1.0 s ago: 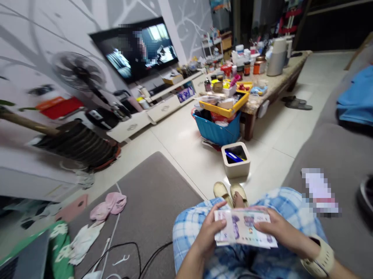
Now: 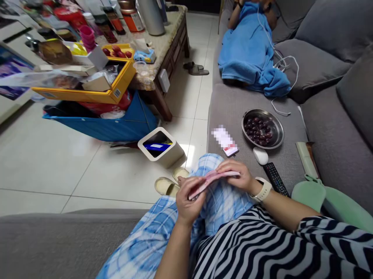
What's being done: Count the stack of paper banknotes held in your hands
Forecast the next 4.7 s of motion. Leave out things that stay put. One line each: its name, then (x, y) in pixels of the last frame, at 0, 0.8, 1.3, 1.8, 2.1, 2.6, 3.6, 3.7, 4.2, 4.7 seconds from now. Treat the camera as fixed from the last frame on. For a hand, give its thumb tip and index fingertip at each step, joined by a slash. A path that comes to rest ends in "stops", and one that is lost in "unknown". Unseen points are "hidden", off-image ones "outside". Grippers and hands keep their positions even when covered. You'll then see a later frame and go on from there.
stack of paper banknotes: (213, 178) (164, 171) (123, 187) (126, 187) (124, 190) (122, 194) (118, 197) (118, 197) (118, 197) (126, 197)
right hand: (223, 181)/(216, 176) (167, 163)/(167, 155) (118, 186)/(111, 178) (125, 182)/(125, 181) (121, 183)/(124, 183) (122, 184)/(132, 181) (115, 189)/(124, 189) (115, 189)/(125, 189) (116, 187)/(127, 191) (124, 184)/(133, 180)

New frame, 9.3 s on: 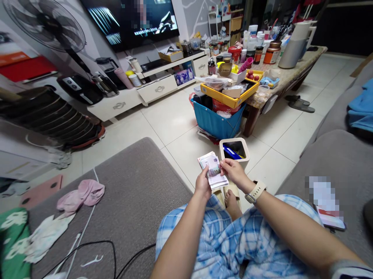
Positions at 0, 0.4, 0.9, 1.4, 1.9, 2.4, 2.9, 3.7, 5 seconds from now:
right hand: (220, 162)/(220, 168) (221, 164)/(223, 166) (220, 163)/(221, 168) (219, 163)/(221, 169) (219, 163)/(221, 169) (219, 163)/(219, 169) (218, 170)/(222, 162) (219, 164)/(222, 169) (219, 164)/(220, 167)

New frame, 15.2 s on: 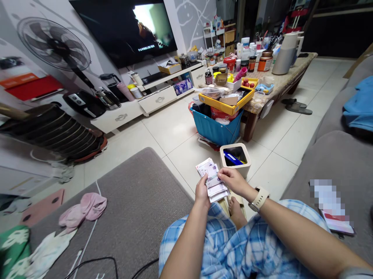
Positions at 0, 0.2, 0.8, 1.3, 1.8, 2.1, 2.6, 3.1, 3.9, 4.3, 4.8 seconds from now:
right hand: (218, 174)/(219, 180) (218, 174)/(219, 181) (220, 173)/(224, 175) stops

